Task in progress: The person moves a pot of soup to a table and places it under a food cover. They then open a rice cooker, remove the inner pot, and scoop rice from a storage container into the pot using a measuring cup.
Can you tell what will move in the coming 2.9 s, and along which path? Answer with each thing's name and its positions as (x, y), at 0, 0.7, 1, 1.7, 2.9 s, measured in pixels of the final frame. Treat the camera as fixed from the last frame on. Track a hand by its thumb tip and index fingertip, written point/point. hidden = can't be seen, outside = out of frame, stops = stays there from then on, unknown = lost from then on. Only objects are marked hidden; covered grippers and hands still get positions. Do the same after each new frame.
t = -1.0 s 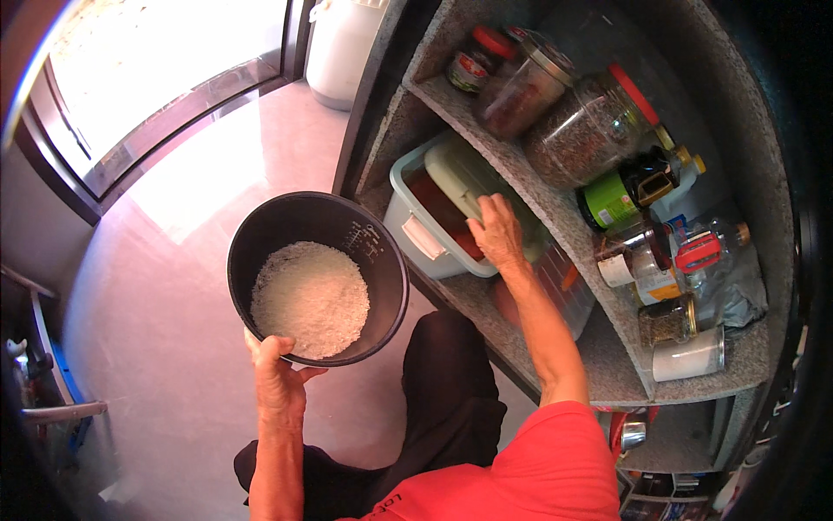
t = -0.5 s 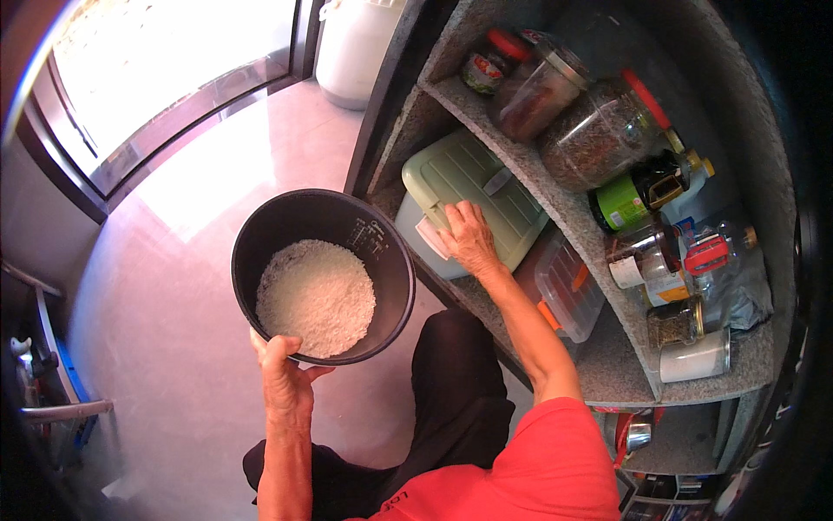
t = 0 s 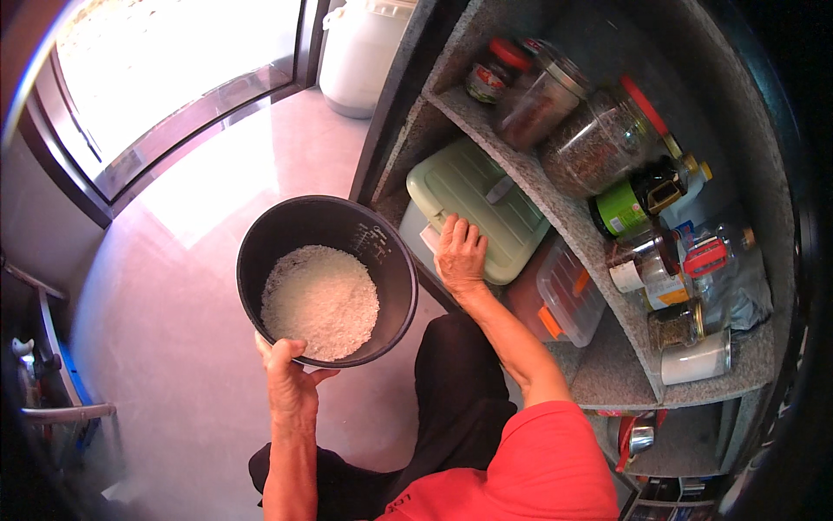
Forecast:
black inner pot with rice: (327, 281) (323, 286) (319, 286) (340, 334) hidden
rice storage container with green lid: (471, 216) (472, 207) (473, 198) (463, 190) hidden
left hand: (294, 342)/(293, 320) (289, 350)/(292, 326) (288, 350)/(295, 322) (308, 427)/(304, 406) unknown
right hand: (445, 242)/(459, 216) (463, 224)/(463, 204) (471, 206)/(470, 187) (447, 219)/(454, 197) unknown

